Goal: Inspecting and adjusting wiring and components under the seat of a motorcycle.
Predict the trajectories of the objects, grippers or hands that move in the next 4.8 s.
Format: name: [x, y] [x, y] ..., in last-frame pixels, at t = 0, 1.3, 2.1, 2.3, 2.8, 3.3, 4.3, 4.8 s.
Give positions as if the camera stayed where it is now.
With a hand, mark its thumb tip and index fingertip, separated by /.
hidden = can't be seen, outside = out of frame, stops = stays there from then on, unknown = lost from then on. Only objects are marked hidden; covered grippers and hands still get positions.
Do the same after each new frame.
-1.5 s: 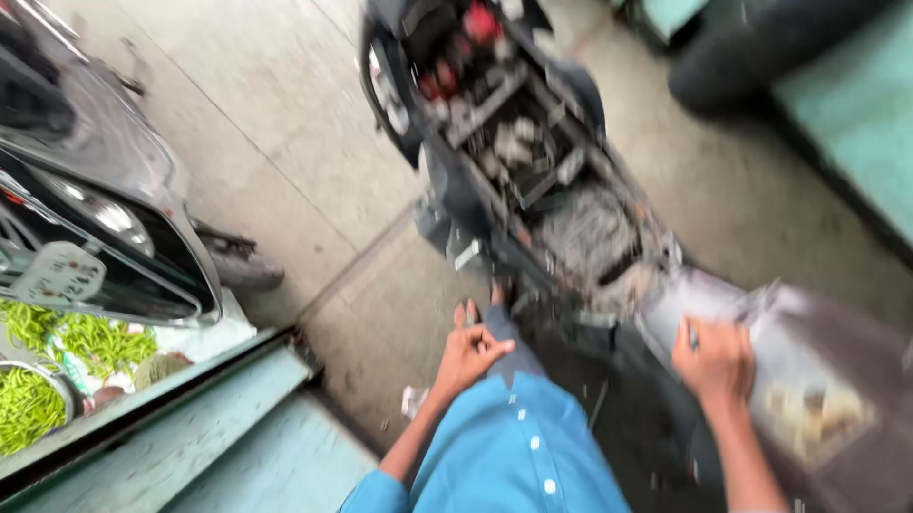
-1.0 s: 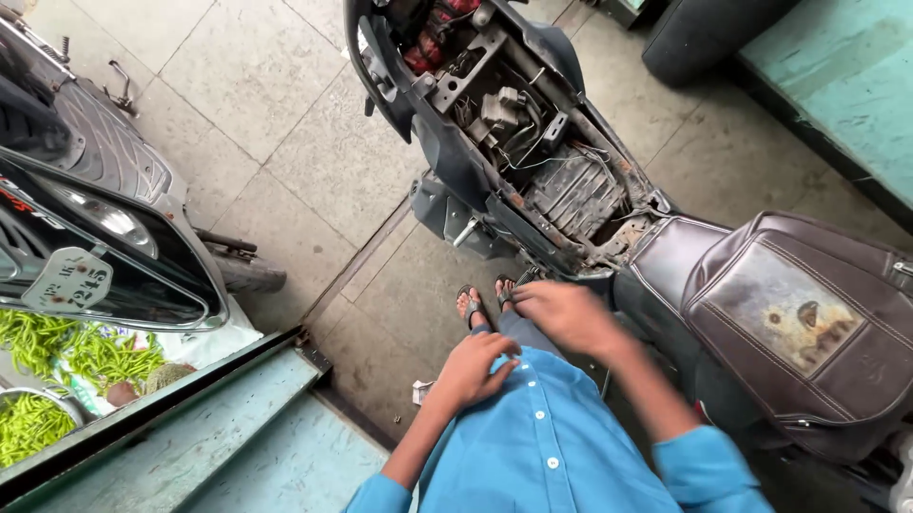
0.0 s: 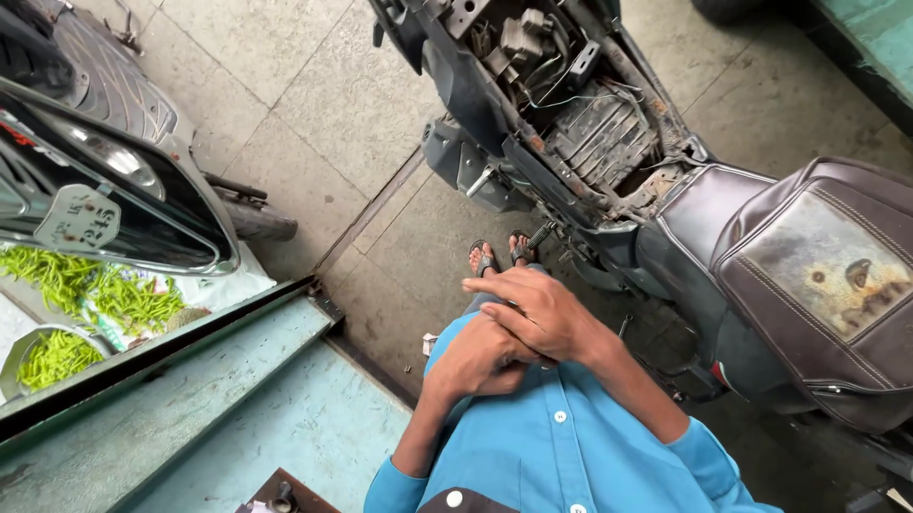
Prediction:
left hand: [513, 371]/[543, 365] [541, 362]/[563, 373] [573, 283]/[592, 255] [494, 257]/[502, 237] [646, 174]/[640, 165] [665, 188]/[652, 181] [667, 190]/[662, 185] [683, 191]/[663, 171]
right hand: [489, 311]/[473, 283] [570, 341]/[563, 327] [653, 285]/[656, 265] [718, 244]/[719, 218] [794, 139]/[787, 128] [714, 161]/[713, 157] [700, 170]/[696, 167] unknown

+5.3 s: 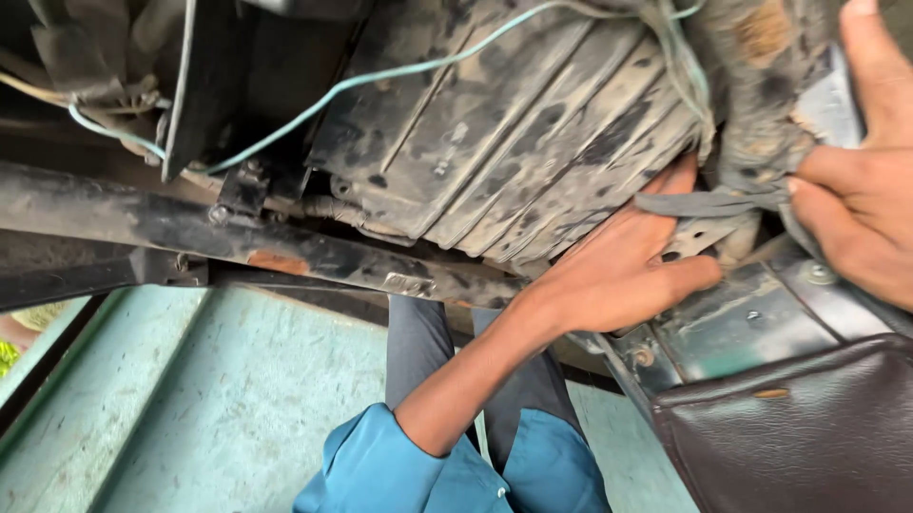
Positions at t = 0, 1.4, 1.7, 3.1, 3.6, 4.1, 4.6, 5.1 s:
dusty ribbed air filter cover: [514, 135] [514, 135] [514, 135] [514, 135] [405, 251] [413, 211] [452, 251] [481, 216]
left hand: [717, 275]/[707, 153] [749, 269]/[718, 156] [734, 291]/[721, 138] [577, 375]/[531, 314] [434, 348]/[290, 281] [377, 354]/[248, 274] [346, 364]/[256, 277] [401, 311]/[383, 241]

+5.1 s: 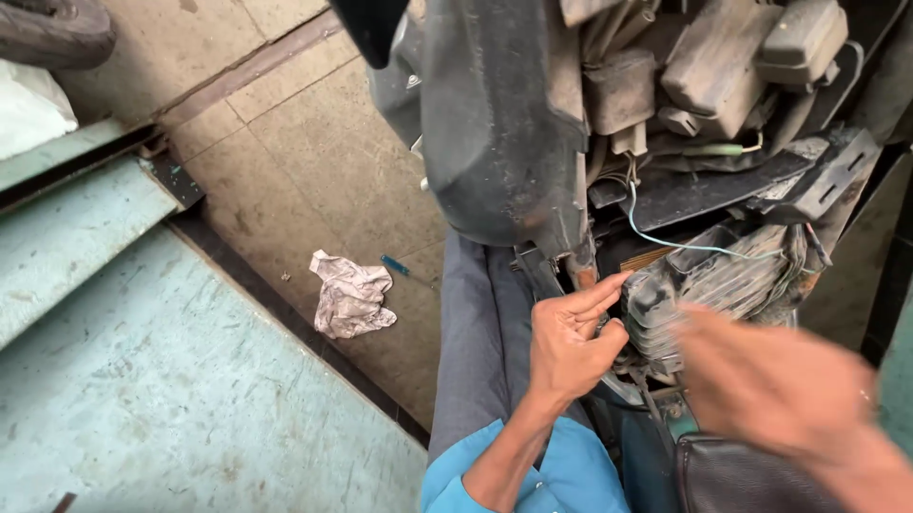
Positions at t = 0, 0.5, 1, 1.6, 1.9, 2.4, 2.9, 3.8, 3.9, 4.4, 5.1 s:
dusty ribbed air filter cover: [702, 285] [719, 272] [726, 266] [726, 271] [722, 270] [696, 291] [695, 247] [675, 243] [680, 262] [692, 286] [713, 309]
left hand: [619, 321]/[624, 273] [609, 324]/[622, 263] [642, 308]/[614, 238] [635, 321]/[597, 218] [639, 314]/[617, 237] [624, 333]/[609, 287] [632, 313]/[604, 256] [639, 302]/[601, 293] [640, 312]/[605, 304] [657, 332]/[617, 301] [635, 322]/[626, 294]
right hand: [692, 359]/[688, 331] [630, 298]/[667, 279] [652, 307]/[668, 277] [669, 313]/[659, 274] [665, 322]/[650, 270] [637, 343]/[646, 275] [719, 328]/[731, 309] [656, 312]/[646, 318] [663, 310]/[677, 339] [714, 379]/[747, 357] [626, 337]/[630, 279]

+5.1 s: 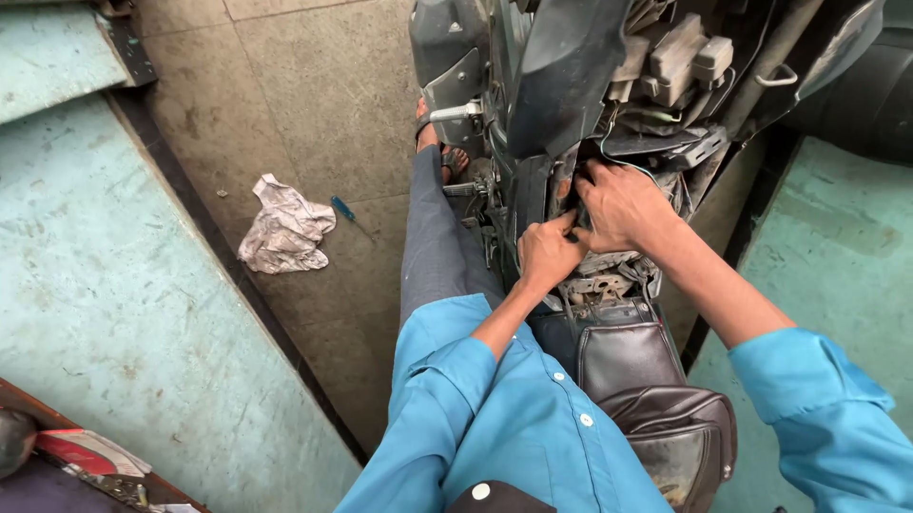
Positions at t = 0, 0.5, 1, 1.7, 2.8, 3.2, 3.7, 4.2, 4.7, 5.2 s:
left hand: [582, 231]/[578, 213] [592, 236]/[579, 227] [594, 237]/[576, 217] [595, 239]/[570, 216] [599, 239]/[579, 229] [592, 238]/[582, 227] [586, 239]/[580, 224] [585, 249]/[581, 222] [587, 254]/[582, 239] [585, 253]/[579, 231]
right hand: [579, 231]/[591, 192] [582, 227]/[596, 187] [580, 223]/[595, 174] [586, 200]/[587, 174] [608, 186]/[602, 178] [608, 182]/[609, 181] [604, 186]/[606, 187] [606, 191]/[612, 194] [604, 191]/[605, 191] [598, 189]/[611, 188]

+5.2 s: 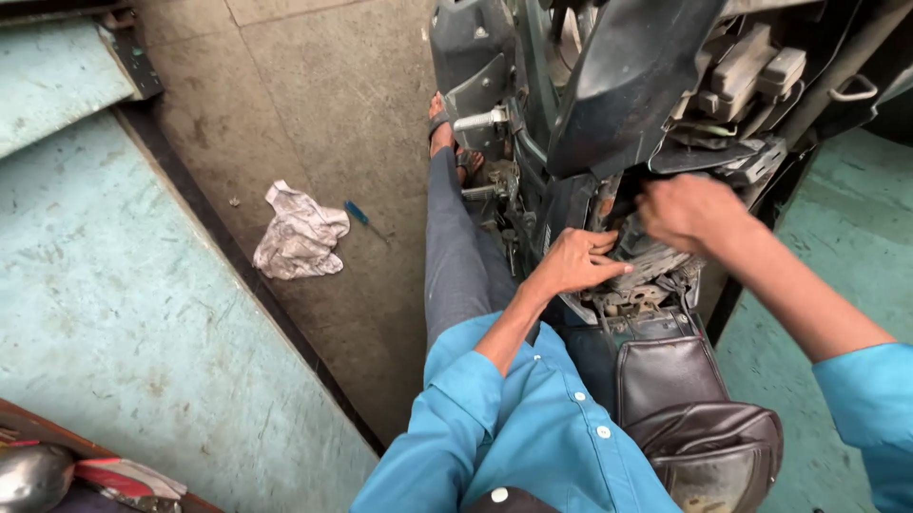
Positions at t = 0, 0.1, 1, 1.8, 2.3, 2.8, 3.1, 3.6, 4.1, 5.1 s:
dusty ribbed air filter cover: [659, 249] [660, 250] [658, 248] [663, 243] [649, 230] [657, 228] stops
left hand: [626, 269]/[617, 244] [626, 267]/[616, 233] [626, 267]/[616, 236] [621, 265]/[611, 231] [620, 259]/[609, 229] [625, 262]/[612, 227] [628, 263]/[615, 228] [625, 264]/[612, 240] [626, 265]/[614, 235] [623, 257]/[612, 226]
right hand: [642, 203]/[655, 200] [642, 202]/[665, 206] [644, 199]/[652, 198] [644, 211]/[651, 188] [643, 211]/[637, 185] [642, 219]/[638, 187] [639, 214]/[620, 181] [631, 215]/[617, 183] [646, 228]/[641, 201] [632, 234]/[624, 192]

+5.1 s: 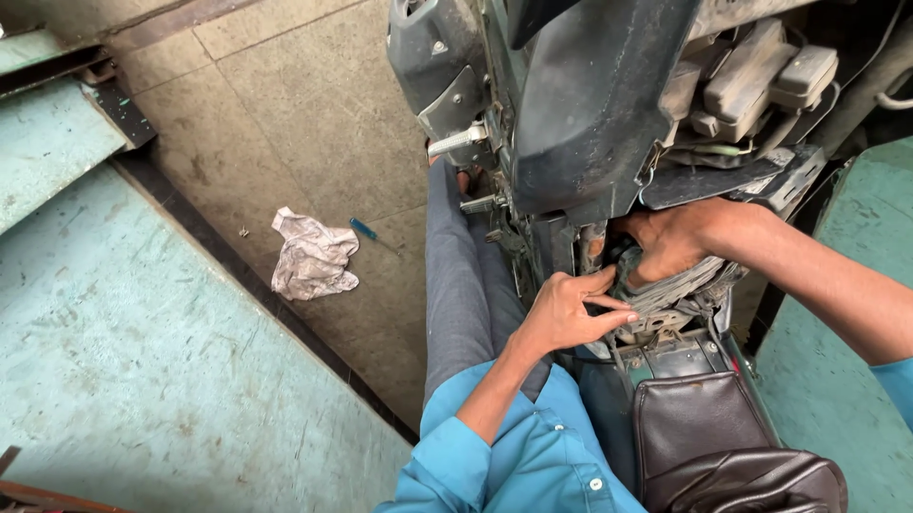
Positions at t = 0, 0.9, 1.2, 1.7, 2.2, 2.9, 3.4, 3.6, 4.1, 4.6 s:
dusty ribbed air filter cover: [673, 281] [669, 281] [663, 280] [665, 270] [685, 291] [680, 278] [695, 270] [711, 267] [716, 235] [689, 244]
left hand: [630, 314]/[617, 275] [628, 317]/[616, 282] [627, 316]/[614, 269] [624, 320]/[606, 298] [612, 296]/[619, 233] [693, 252]/[676, 203] [718, 178]/[684, 211] [728, 182]/[684, 207] [695, 170]/[642, 200] [653, 157]/[641, 177]
right hand: [639, 290]/[631, 230] [628, 285]/[617, 225] [622, 285]/[633, 232] [615, 272]/[641, 246] [632, 270]/[642, 263] [618, 256]/[628, 232] [632, 254]/[642, 243] [646, 256]/[656, 247] [640, 246]/[648, 230] [639, 249]/[648, 238]

